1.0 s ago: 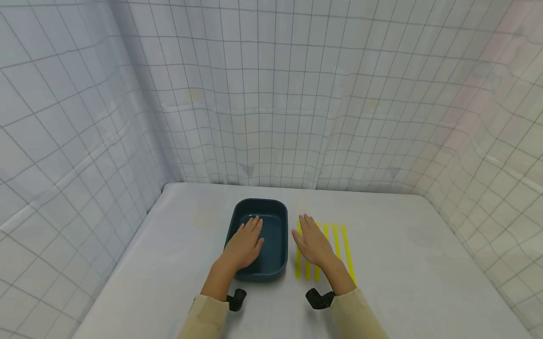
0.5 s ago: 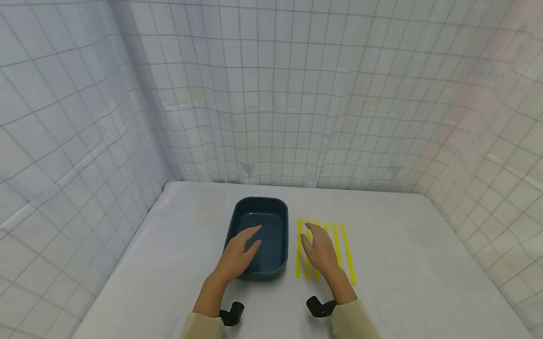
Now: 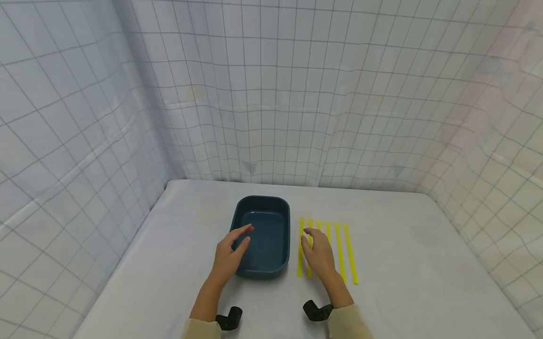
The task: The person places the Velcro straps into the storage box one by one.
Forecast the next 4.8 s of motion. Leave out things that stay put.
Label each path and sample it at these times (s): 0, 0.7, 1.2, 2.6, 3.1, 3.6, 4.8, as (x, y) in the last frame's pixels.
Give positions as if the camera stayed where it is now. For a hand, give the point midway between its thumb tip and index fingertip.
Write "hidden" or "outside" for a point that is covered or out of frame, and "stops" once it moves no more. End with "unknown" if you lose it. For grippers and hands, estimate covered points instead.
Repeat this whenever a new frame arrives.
left hand: (242, 231) (219, 244) (225, 255) stops
right hand: (294, 232) (292, 238) (293, 240) (292, 218) (292, 219) (292, 221) (298, 213)

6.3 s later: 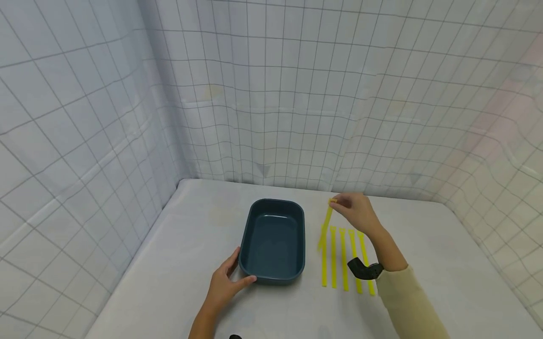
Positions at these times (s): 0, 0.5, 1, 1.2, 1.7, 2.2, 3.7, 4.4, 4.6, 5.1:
yellow Velcro strap: (326, 224) (320, 206) (301, 208) (289, 217) (266, 235) (258, 242) (257, 243) (254, 241) stops
right hand: (321, 205) (319, 185) (304, 186) (291, 193) (266, 212) (258, 219) (254, 218) stops

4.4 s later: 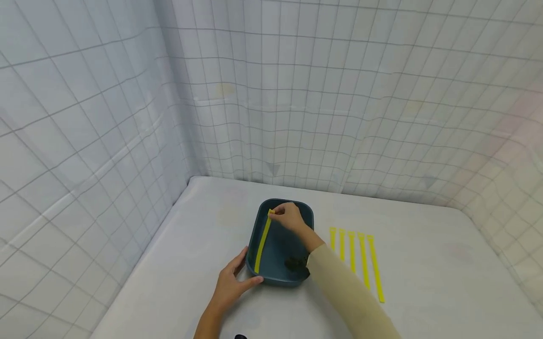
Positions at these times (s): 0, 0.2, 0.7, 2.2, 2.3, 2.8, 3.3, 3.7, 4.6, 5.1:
right hand: (262, 215) (261, 215) (260, 216) (258, 219) (258, 219) (259, 221) (260, 221) (266, 211) (294, 203) (306, 204)

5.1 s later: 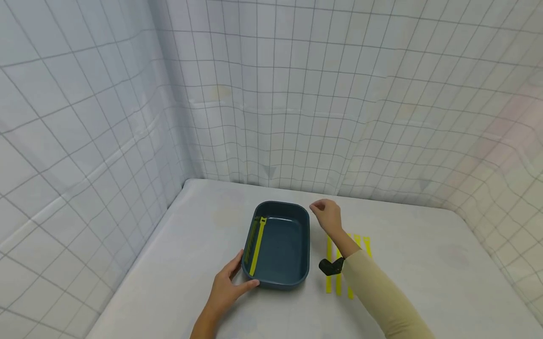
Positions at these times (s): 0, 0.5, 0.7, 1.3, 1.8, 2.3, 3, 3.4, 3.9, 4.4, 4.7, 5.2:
right hand: (303, 206) (313, 215) (315, 218) (323, 226) (325, 228) (324, 230) stops

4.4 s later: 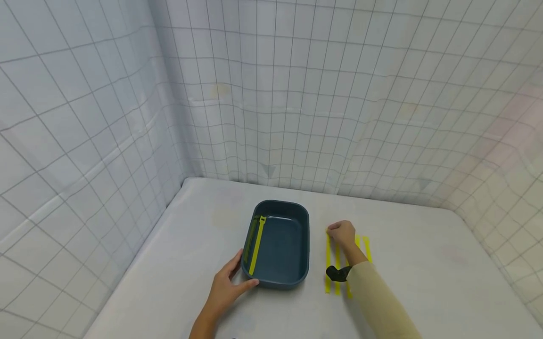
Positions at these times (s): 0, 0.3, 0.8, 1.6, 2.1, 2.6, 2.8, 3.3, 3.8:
yellow Velcro strap: (328, 260) (329, 260) (329, 260) (328, 257) (331, 255) (331, 244) (331, 231) (326, 219) (311, 214)
right hand: (320, 231) (320, 231) (321, 231) (324, 225) (326, 220) (328, 209) (329, 202) (326, 187) (312, 183)

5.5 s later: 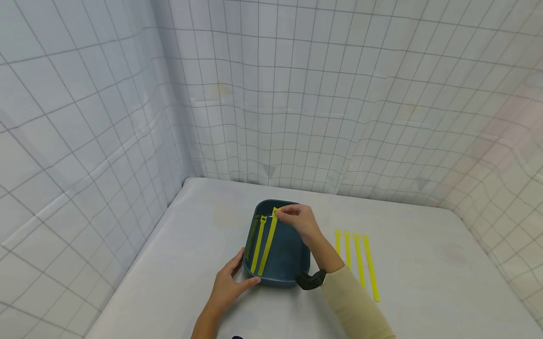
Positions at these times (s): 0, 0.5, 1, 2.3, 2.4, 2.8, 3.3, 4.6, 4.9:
right hand: (268, 212) (266, 214) (266, 213) (263, 218) (263, 218) (261, 220) (262, 220) (280, 209) (290, 208)

